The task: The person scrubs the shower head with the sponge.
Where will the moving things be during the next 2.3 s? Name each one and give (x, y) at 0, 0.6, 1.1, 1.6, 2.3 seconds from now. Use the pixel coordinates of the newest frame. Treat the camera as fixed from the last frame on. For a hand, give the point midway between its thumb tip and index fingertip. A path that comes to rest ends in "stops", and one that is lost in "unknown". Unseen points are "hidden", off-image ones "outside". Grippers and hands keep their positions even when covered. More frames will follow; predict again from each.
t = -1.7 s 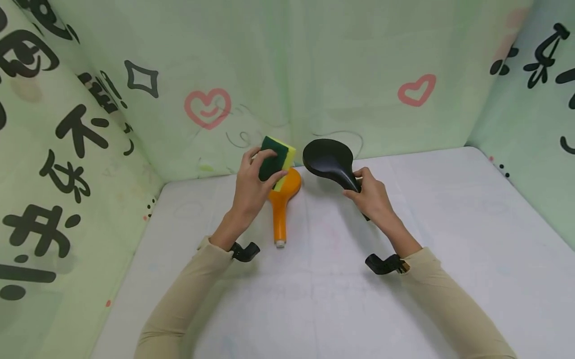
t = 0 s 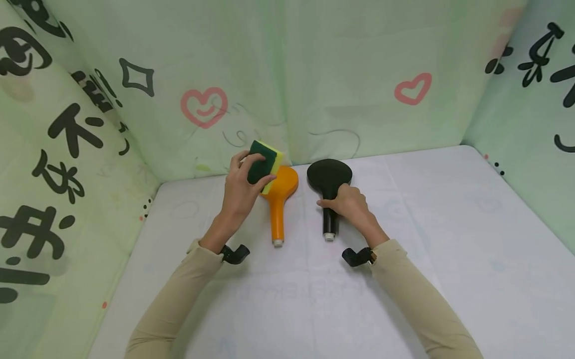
green and yellow sponge: (265, 166) (254, 173) (243, 179) (235, 186) (236, 196)
left hand: (277, 169) (269, 172) (258, 178) (250, 183) (248, 189)
right hand: (334, 203) (340, 204) (353, 191) (364, 195) (357, 194)

